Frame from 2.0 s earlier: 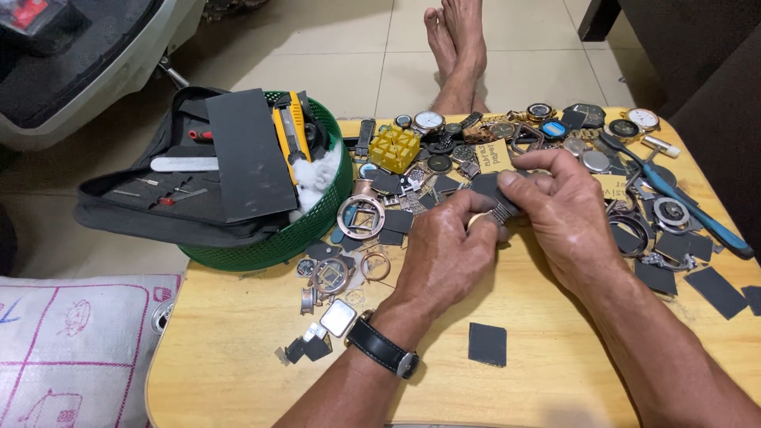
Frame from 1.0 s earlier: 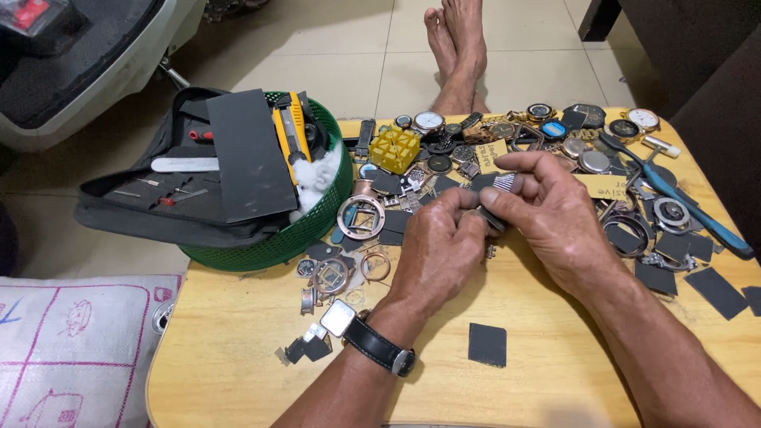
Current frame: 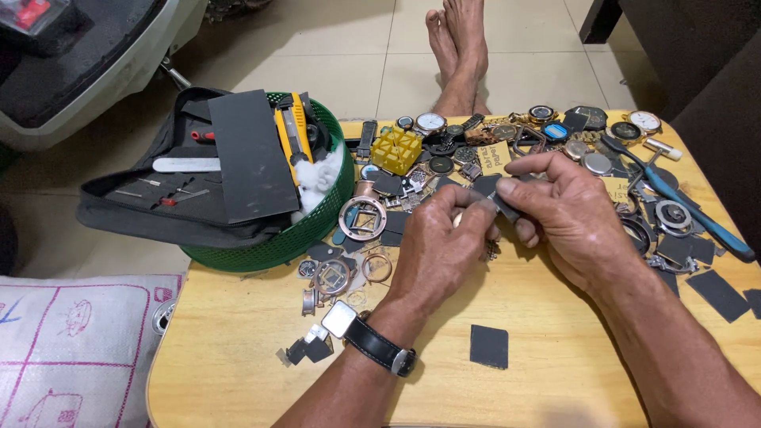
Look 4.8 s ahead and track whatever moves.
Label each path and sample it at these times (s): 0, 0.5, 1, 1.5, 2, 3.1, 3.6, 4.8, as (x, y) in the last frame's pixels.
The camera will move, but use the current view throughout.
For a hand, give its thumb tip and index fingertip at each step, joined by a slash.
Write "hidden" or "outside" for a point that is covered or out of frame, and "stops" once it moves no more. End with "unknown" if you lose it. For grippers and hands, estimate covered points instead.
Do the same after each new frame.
metal-band wristwatch: (478, 210) (486, 212) (498, 214) (494, 217) (501, 217) (489, 215) (486, 214) (483, 211)
small dark sandpaper piece: (505, 204) (503, 208) (511, 194) (508, 202) (514, 196) (498, 216) (501, 209) (493, 215)
left hand: (489, 209)/(490, 215) (481, 215)/(491, 207) (487, 219)/(495, 216) (496, 222)/(500, 224) (501, 229)/(508, 224) (480, 221)/(497, 218) (491, 224)/(502, 215) (481, 218)/(498, 214)
right hand: (509, 188)/(512, 168) (503, 197)/(502, 174) (512, 186)/(517, 169) (510, 194)/(517, 161) (516, 183)/(522, 169) (499, 202)/(505, 169) (504, 196)/(512, 167) (494, 205)/(501, 178)

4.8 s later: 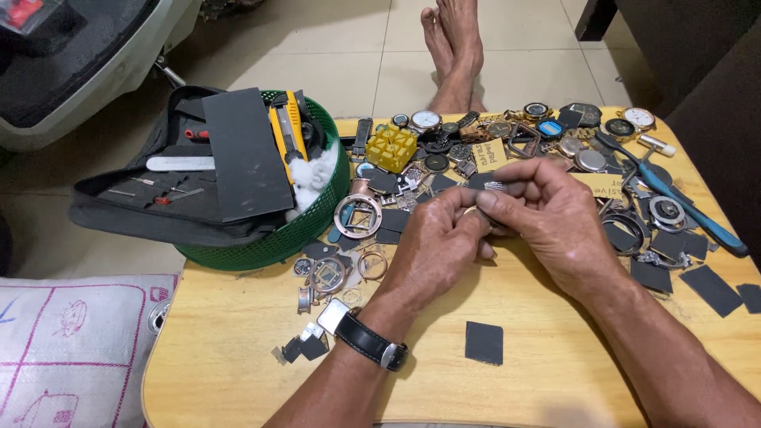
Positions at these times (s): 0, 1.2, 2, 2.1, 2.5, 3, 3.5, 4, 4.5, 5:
small dark sandpaper piece: (491, 214) (488, 202) (500, 198) (493, 198) (495, 200) (496, 205) (505, 204) (501, 201) (500, 199) (495, 208)
right hand: (492, 205)/(498, 177) (493, 187)/(502, 174) (504, 181)/(515, 168) (498, 181)/(509, 169) (493, 187)/(501, 174) (494, 191)/(499, 180) (508, 182)/(522, 164) (502, 181)/(516, 169) (502, 180)/(516, 167) (493, 185)/(513, 167)

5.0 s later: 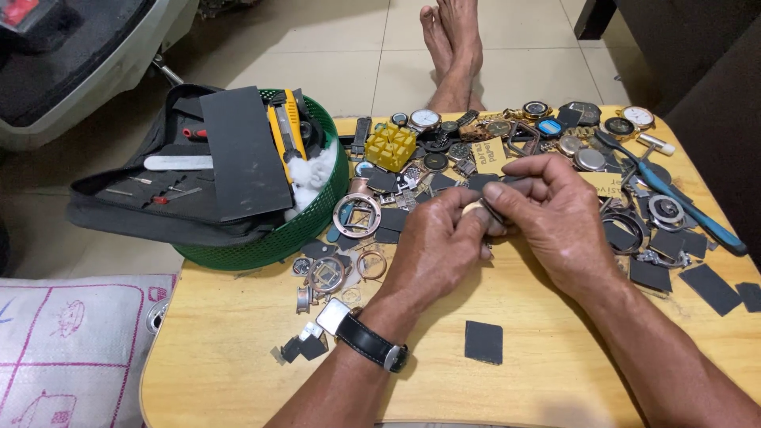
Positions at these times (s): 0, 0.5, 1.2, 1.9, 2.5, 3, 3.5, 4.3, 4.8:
right hand: (492, 185)/(512, 167) (491, 184)/(507, 173) (491, 186)/(510, 173) (491, 188)/(495, 181) (491, 189)/(504, 180) (489, 187)/(499, 177) (498, 181)/(509, 172) (495, 185)/(506, 177) (496, 183)/(509, 170)

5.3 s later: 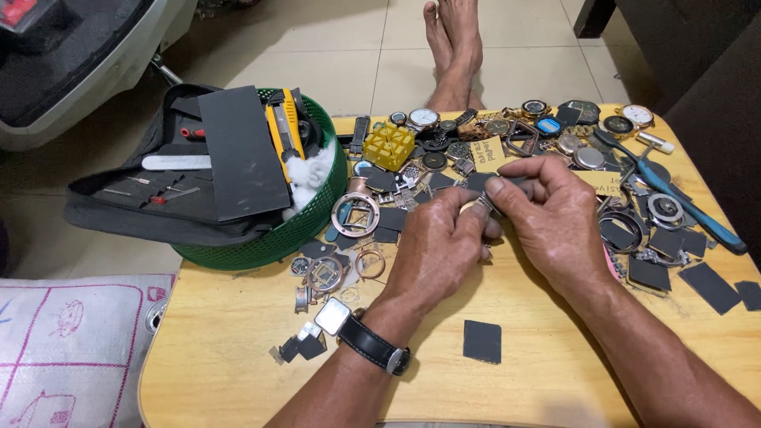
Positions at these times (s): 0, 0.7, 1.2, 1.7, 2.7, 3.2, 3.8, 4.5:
left hand: (476, 212)/(493, 211) (474, 210)/(489, 209) (478, 215)/(495, 218) (474, 214)/(493, 210) (485, 229)/(501, 231) (472, 221)/(493, 217) (478, 226)/(498, 224) (472, 231)/(498, 217)
right hand: (493, 183)/(506, 171) (495, 185)/(510, 174) (491, 185)/(504, 178) (490, 185)/(502, 179) (492, 190)/(495, 186) (502, 185)/(507, 180) (494, 182)/(503, 175) (496, 190)/(501, 181)

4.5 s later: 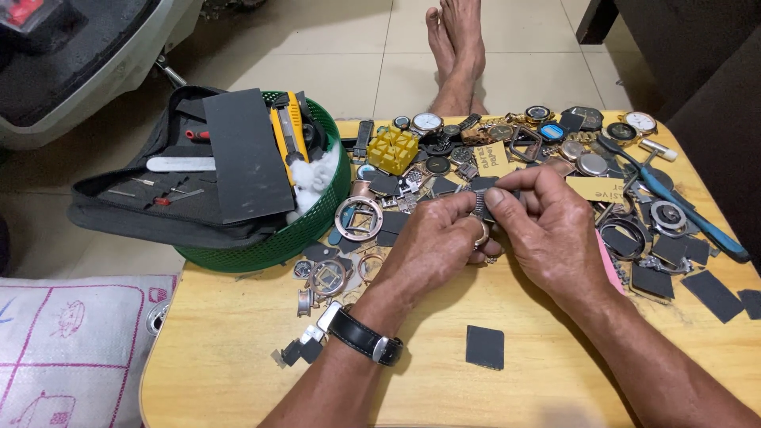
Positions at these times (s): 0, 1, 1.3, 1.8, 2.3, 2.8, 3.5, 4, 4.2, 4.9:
metal-band wristwatch: (482, 215) (487, 224) (491, 218) (490, 214) (493, 219) (495, 208) (497, 225) (491, 217) stops
small dark sandpaper piece: (490, 208) (492, 206) (498, 197) (503, 210) (502, 212) (510, 208) (499, 206) (499, 206) (498, 208) (497, 212)
left hand: (473, 234)/(498, 221) (477, 227)/(499, 207) (480, 230)/(503, 202) (479, 229)/(496, 197) (482, 227)/(503, 199) (490, 216)/(492, 223) (483, 221)/(497, 223) (482, 216)/(497, 218) (486, 218)/(499, 223) (477, 209)/(497, 210)
right hand: (497, 194)/(501, 185) (496, 189)/(509, 183) (506, 182)/(511, 180) (510, 192)/(515, 167) (508, 202)/(506, 173) (514, 198)/(512, 165) (503, 197)/(505, 190) (501, 196)/(504, 194) (500, 201)/(499, 198) (502, 194)/(509, 192)

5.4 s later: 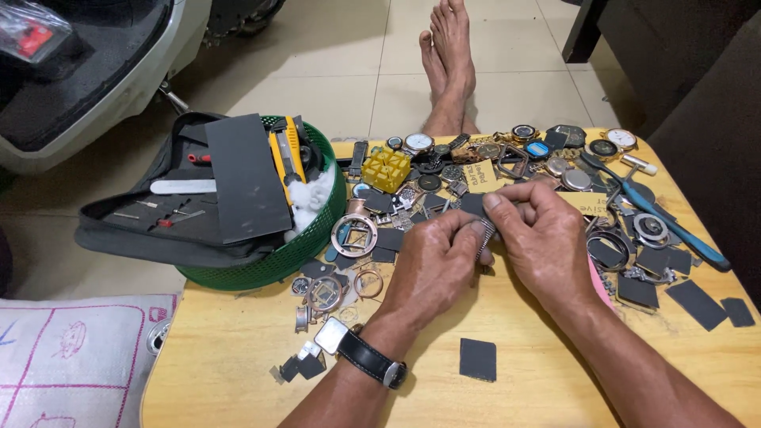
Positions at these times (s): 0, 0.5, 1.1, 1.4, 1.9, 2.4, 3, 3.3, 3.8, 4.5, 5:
metal-band wristwatch: (485, 232) (483, 231) (487, 230) (486, 227) (480, 221) (479, 219) (479, 220) (478, 218) (478, 218) (479, 218) (482, 223)
left hand: (478, 232)/(494, 241) (479, 232)/(493, 244) (471, 223)/(479, 216) (474, 219)/(488, 219) (467, 222)/(480, 225) (468, 221)/(480, 223) (468, 221)/(478, 223) (469, 221)/(479, 224) (466, 220)/(475, 219) (471, 218)/(480, 220) (475, 224)/(487, 222)
right hand: (492, 198)/(497, 195) (491, 200)/(497, 197) (494, 210)/(496, 200) (495, 213)/(496, 200) (491, 206)/(496, 197) (491, 204)/(500, 198) (492, 206)/(503, 200) (495, 202)/(503, 197) (499, 205)/(505, 197) stops

